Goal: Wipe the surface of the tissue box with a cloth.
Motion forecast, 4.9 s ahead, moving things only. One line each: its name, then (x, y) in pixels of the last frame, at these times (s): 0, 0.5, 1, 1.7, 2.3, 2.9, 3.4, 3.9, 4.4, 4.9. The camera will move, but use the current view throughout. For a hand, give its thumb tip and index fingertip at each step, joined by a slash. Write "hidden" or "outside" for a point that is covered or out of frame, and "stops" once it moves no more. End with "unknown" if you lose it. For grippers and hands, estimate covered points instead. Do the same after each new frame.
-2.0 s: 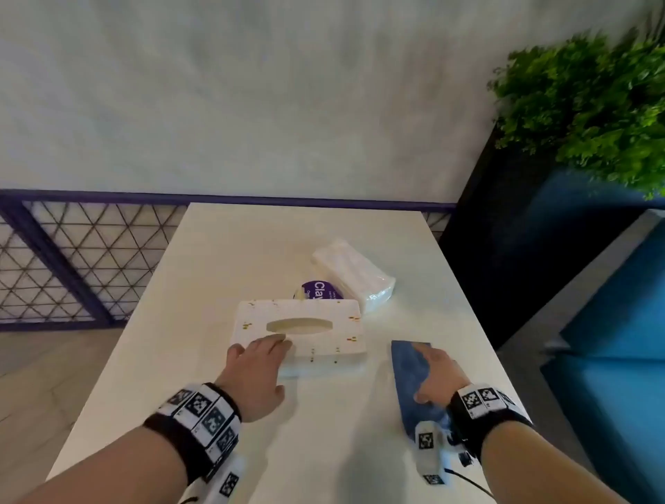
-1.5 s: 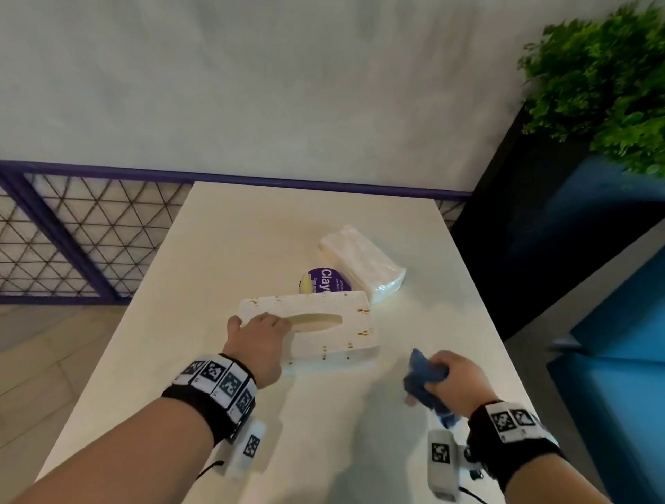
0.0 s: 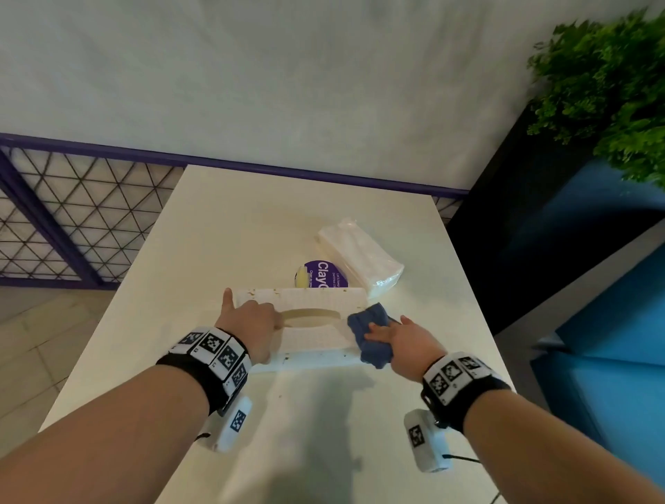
blue cloth: (371, 335) (343, 327) (335, 304) (335, 325) (385, 341) (335, 343) (330, 344) (325, 350) (371, 342) (342, 287)
white tissue box cover: (304, 323) (294, 318) (292, 319) (293, 318) (308, 328) (320, 310) (318, 307) (318, 310) (321, 327) (316, 320)
left hand: (265, 348)/(278, 323) (285, 335)/(302, 328) (287, 342)/(303, 323) (286, 342)/(301, 330) (285, 336)/(314, 326) (324, 400)/(316, 360) (326, 396)/(315, 324) (326, 398)/(314, 318) (308, 396)/(320, 316) (316, 380)/(304, 310)
right hand: (383, 353)/(363, 333) (329, 351)/(346, 318) (332, 321)/(338, 292) (332, 349)/(336, 317) (395, 348)/(388, 345) (329, 368)/(340, 335) (331, 379)/(336, 334) (322, 380)/(318, 340) (378, 347)/(365, 336) (329, 318)/(342, 278)

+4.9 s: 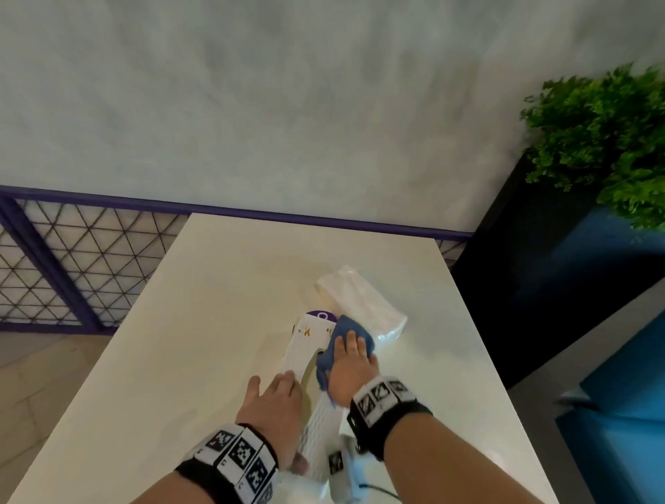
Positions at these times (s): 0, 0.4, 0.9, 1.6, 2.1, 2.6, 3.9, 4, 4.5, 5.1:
blue cloth: (341, 343) (336, 353) (333, 349) (329, 343) (383, 353) (354, 365) (324, 367) (287, 370) (363, 363) (338, 392)
white tissue box cover: (311, 382) (310, 385) (313, 392) (312, 392) (311, 402) (305, 405) (296, 402) (324, 397) (310, 402) (309, 405)
left hand: (309, 456)/(298, 371) (311, 458)/(297, 373) (311, 461)/(295, 376) (310, 459)/(297, 378) (271, 456)/(300, 366) (265, 447)/(261, 374) (263, 437)/(258, 366) (262, 436)/(260, 376) (266, 435)/(262, 360) (269, 436)/(263, 361)
right hand: (326, 378)/(341, 333) (320, 392)/(336, 341) (341, 364)/(337, 338) (333, 360)/(323, 319) (380, 344)/(376, 327) (331, 393)/(358, 354) (299, 398)/(313, 357) (264, 422)/(271, 367) (356, 387)/(363, 362) (352, 428)/(330, 389)

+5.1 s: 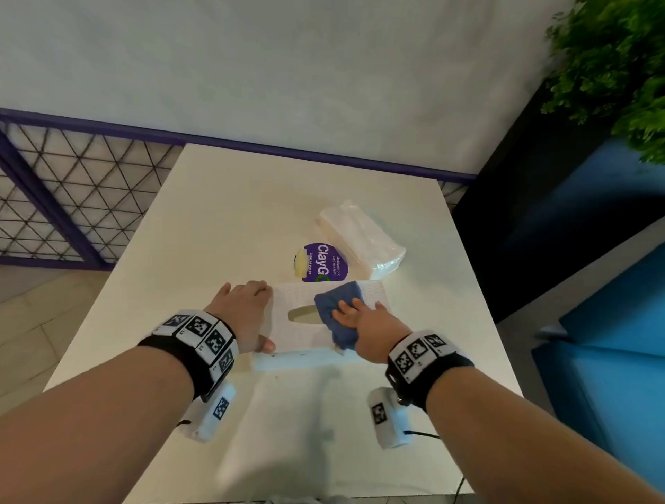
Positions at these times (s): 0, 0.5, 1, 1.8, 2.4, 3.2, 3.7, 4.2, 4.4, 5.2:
blue cloth: (339, 312) (359, 312) (368, 309) (445, 342) (379, 248) (336, 285) (400, 243) (388, 282) (378, 278) (389, 257)
white tissue box cover: (312, 321) (322, 322) (321, 321) (336, 311) (332, 299) (350, 228) (349, 298) (335, 264) (316, 261) (347, 272)
left hand: (275, 344)/(268, 282) (276, 344)/(270, 284) (279, 343)/(271, 282) (327, 317)/(330, 305) (325, 268)/(347, 267) (322, 248)/(341, 245) (333, 283)/(353, 262) (364, 326)/(365, 255) (342, 323)/(359, 248) (338, 301)/(332, 248)
right hand: (351, 341)/(331, 309) (367, 321)/(355, 315) (367, 331)/(364, 305) (457, 331)/(440, 317) (361, 251)/(388, 218) (313, 316)/(324, 255) (403, 218)/(408, 212) (400, 250)/(402, 263) (387, 244)/(388, 255) (396, 242)/(414, 216)

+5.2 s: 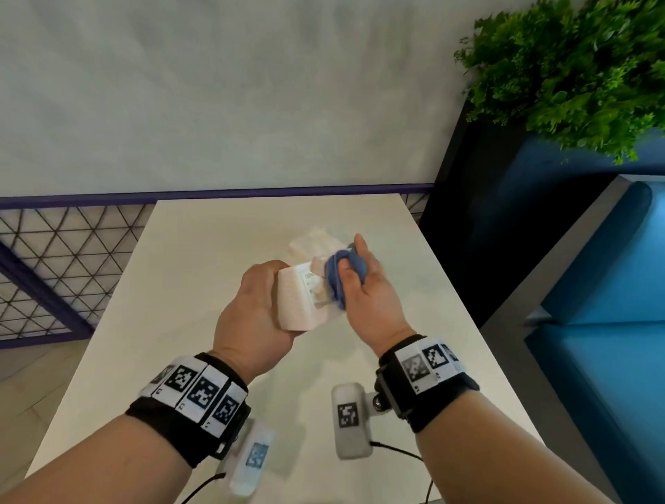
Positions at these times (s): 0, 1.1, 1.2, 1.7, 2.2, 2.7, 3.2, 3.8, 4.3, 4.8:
blue cloth: (342, 273) (298, 303) (286, 301) (344, 302) (343, 317) (280, 311) (252, 322) (332, 318) (371, 289) (291, 280)
white tissue box cover: (306, 294) (281, 291) (273, 283) (297, 306) (302, 318) (345, 310) (341, 312) (285, 314) (277, 307) (270, 304)
white tissue box base tray: hidden hidden hidden hidden hidden hidden hidden hidden (289, 346) (260, 360)
left hand: (303, 323)/(288, 274) (290, 333)/(283, 249) (281, 317)/(269, 244) (265, 344)/(258, 282) (251, 351)/(260, 297) (265, 338)/(270, 282) (255, 346)/(265, 288) (224, 354)/(239, 293) (210, 375)/(218, 302) (294, 332)/(271, 282)
right hand: (344, 258)/(358, 232) (295, 324)/(289, 262) (282, 326)/(278, 257) (336, 284)/(362, 259) (339, 300)/(354, 277) (281, 292)/(295, 263) (259, 288)/(262, 269) (304, 340)/(327, 280) (349, 324)/(354, 252) (265, 317)/(279, 234)

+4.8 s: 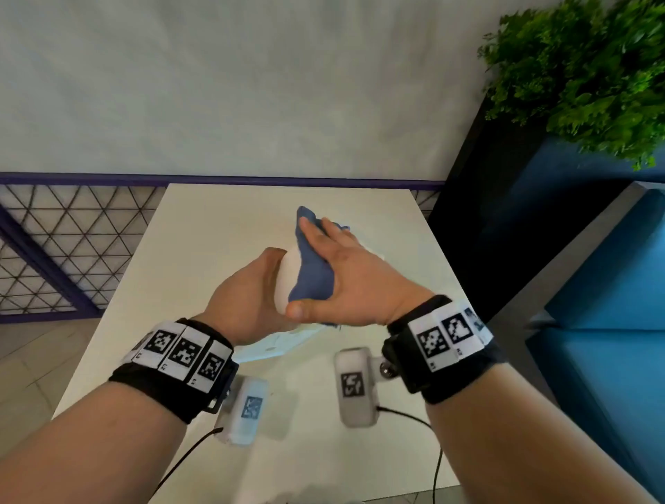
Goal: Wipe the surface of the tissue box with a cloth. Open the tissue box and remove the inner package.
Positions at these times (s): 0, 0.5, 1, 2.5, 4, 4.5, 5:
blue cloth: (313, 265) (347, 278) (320, 277) (335, 387) stops
white tissue box cover: (287, 289) (302, 266) (286, 279) (267, 326) (267, 315) (276, 307) (271, 303)
white tissue box base tray: (275, 343) (288, 323) (277, 334) hidden hidden hidden hidden
left hand: (310, 317)/(288, 267) (290, 318)/(270, 258) (286, 318)/(265, 268) (257, 377)/(258, 372) (261, 337)/(254, 314) (271, 321)/(274, 315) (273, 322)/(270, 313)
right hand: (285, 300)/(300, 220) (354, 240)/(347, 250) (313, 252)/(307, 234) (285, 365)/(275, 332) (281, 320)/(267, 301) (271, 322)/(276, 293) (258, 329)/(272, 293)

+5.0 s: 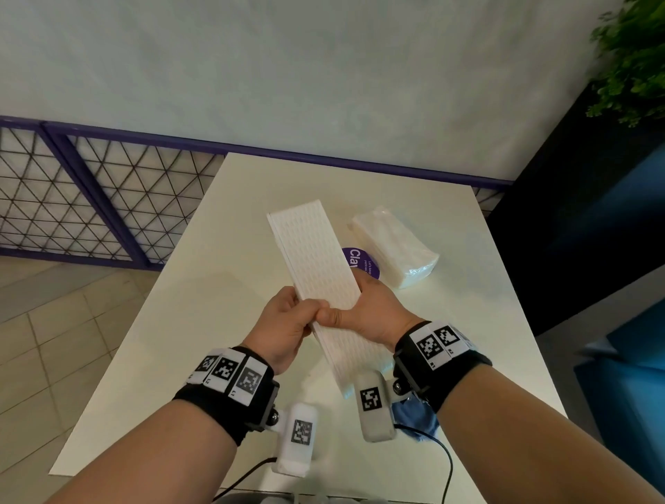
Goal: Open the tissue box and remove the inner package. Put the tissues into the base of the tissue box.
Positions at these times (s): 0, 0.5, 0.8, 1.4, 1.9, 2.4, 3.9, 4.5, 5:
white tissue box cover: (323, 288) (326, 292) (327, 287) (326, 292) (349, 265) (329, 251) (276, 233) stops
white tissue box base tray: hidden hidden hidden hidden (286, 315) (284, 333) (310, 328) stops
plastic-wrapped tissue pack: (395, 246) (395, 246) (395, 246) (395, 246) (395, 246) (395, 246) (395, 246) (338, 254) (195, 309)
left hand: (328, 309)/(322, 298) (329, 327)/(333, 297) (324, 335)/(336, 297) (322, 339)/(336, 315) (291, 342)/(309, 313) (294, 337)/(294, 330) (329, 375)/(327, 333) (335, 269)/(285, 232) (189, 340)/(198, 297)
right hand: (313, 314)/(327, 278) (318, 335)/(324, 283) (320, 337)/(328, 274) (325, 344)/(337, 294) (346, 327)/(356, 274) (348, 278)/(349, 238) (377, 267)/(403, 223) (327, 293)/(379, 223) (259, 260)/(258, 249)

